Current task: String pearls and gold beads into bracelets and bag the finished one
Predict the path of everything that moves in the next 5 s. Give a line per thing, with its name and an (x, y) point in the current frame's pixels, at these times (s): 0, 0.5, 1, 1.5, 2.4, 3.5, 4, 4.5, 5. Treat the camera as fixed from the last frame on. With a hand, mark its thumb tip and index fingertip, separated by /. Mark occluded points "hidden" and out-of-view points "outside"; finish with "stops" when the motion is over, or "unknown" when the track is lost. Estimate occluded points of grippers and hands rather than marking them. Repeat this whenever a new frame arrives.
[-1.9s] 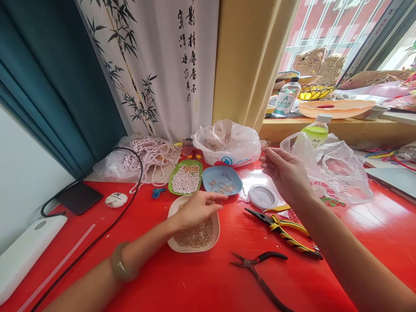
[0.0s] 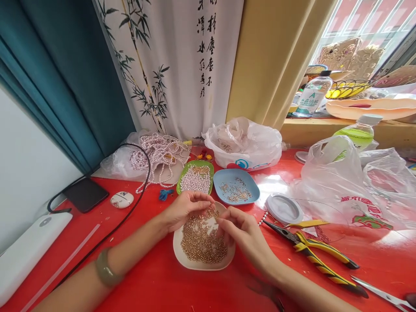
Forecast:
left hand: (213, 205)/(214, 202) (215, 207)/(213, 204) (216, 209)/(214, 202) (183, 188)/(187, 189) (189, 196)/(190, 195) (216, 210)/(215, 206) (217, 212)/(214, 206) (201, 193)/(201, 193) (198, 216)/(203, 217)

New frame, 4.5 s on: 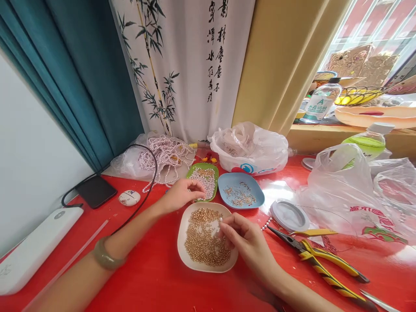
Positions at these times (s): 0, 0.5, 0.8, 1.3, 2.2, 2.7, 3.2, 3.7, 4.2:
left hand: (206, 195)/(205, 195) (201, 218)/(207, 219) (202, 214)/(207, 218) (213, 223)/(216, 226) (221, 208)/(219, 206) (220, 209)/(219, 207) (220, 210)/(219, 207) (221, 211)/(219, 208) (217, 200)/(216, 196)
right hand: (221, 222)/(222, 232) (228, 217)/(228, 225) (227, 217)/(226, 225) (227, 217)/(226, 225) (222, 223)/(224, 234) (222, 223)/(223, 234) (223, 224)/(224, 235) (223, 223)/(224, 234) (223, 220)/(224, 231)

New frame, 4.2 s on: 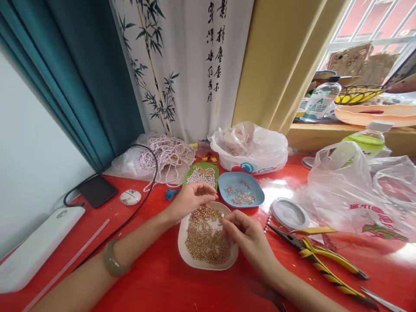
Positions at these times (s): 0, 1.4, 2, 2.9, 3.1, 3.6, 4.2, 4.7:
left hand: (218, 199)/(216, 195) (191, 188)/(193, 190) (221, 207)/(218, 204) (223, 214)/(220, 211) (223, 212)/(221, 212) (224, 213)/(226, 214) (208, 226)/(214, 228) (208, 212)/(212, 213)
right hand: (223, 219)/(224, 230) (222, 220)/(222, 230) (223, 223)/(225, 233) (223, 221)/(223, 229) (222, 222)/(219, 223) (226, 220)/(226, 229) (232, 211)/(231, 213) (233, 207)/(232, 213)

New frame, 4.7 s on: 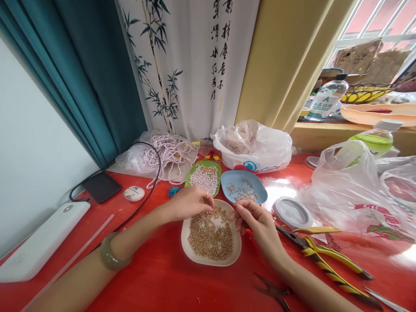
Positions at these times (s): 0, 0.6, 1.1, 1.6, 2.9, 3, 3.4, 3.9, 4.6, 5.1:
left hand: (212, 209)/(215, 210) (217, 222)/(220, 224) (220, 216)/(221, 217) (225, 209)/(224, 207) (224, 208)/(223, 206) (225, 209)/(223, 206) (207, 186)/(207, 186) (195, 188)/(198, 189) (216, 195)/(216, 194) (224, 206)/(223, 203)
right hand: (237, 204)/(236, 211) (233, 207)/(232, 216) (232, 209)/(231, 219) (230, 221)/(231, 229) (230, 221)/(231, 229) (229, 220)/(230, 229) (228, 219)/(229, 227) (228, 219)/(228, 228) (229, 219)/(228, 228) (230, 222)/(230, 229)

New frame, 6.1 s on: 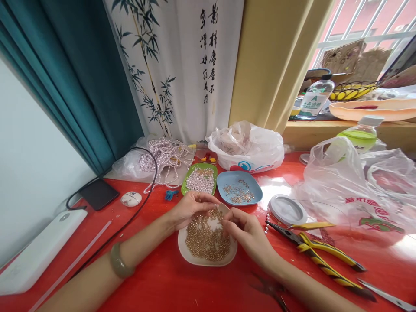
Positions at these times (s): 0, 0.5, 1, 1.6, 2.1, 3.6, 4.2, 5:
left hand: (218, 207)/(218, 204) (221, 212)/(222, 208) (190, 182)/(196, 184) (183, 191)/(194, 194) (193, 196)/(202, 201) (215, 219)/(218, 221) (216, 217)/(217, 219) (220, 207)/(217, 206)
right hand: (226, 224)/(226, 230) (224, 220)/(226, 228) (222, 216)/(222, 224) (222, 216)/(222, 225) (223, 215)/(223, 224) (225, 213)/(223, 218) (227, 212)/(225, 220) (226, 223)/(225, 231)

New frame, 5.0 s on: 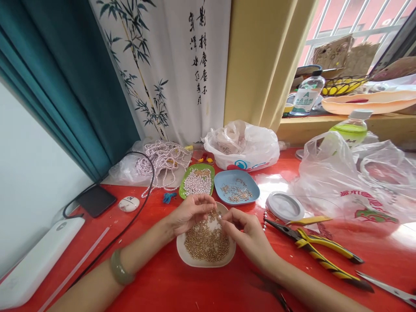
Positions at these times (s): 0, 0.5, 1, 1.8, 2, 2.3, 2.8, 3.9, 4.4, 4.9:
left hand: (217, 207)/(214, 206) (216, 208)/(214, 206) (219, 212)/(217, 205) (199, 210)/(204, 214) (190, 190)/(194, 193) (182, 190)/(188, 192) (185, 192)/(186, 195) (212, 202)/(212, 199) (213, 205)/(212, 202) (214, 207)/(213, 203)
right hand: (224, 222)/(223, 231) (223, 223)/(224, 231) (220, 217)/(220, 226) (225, 209)/(223, 216) (224, 211)/(222, 217) (222, 211)/(220, 217) (222, 213)/(219, 217) (220, 217)/(219, 226) stops

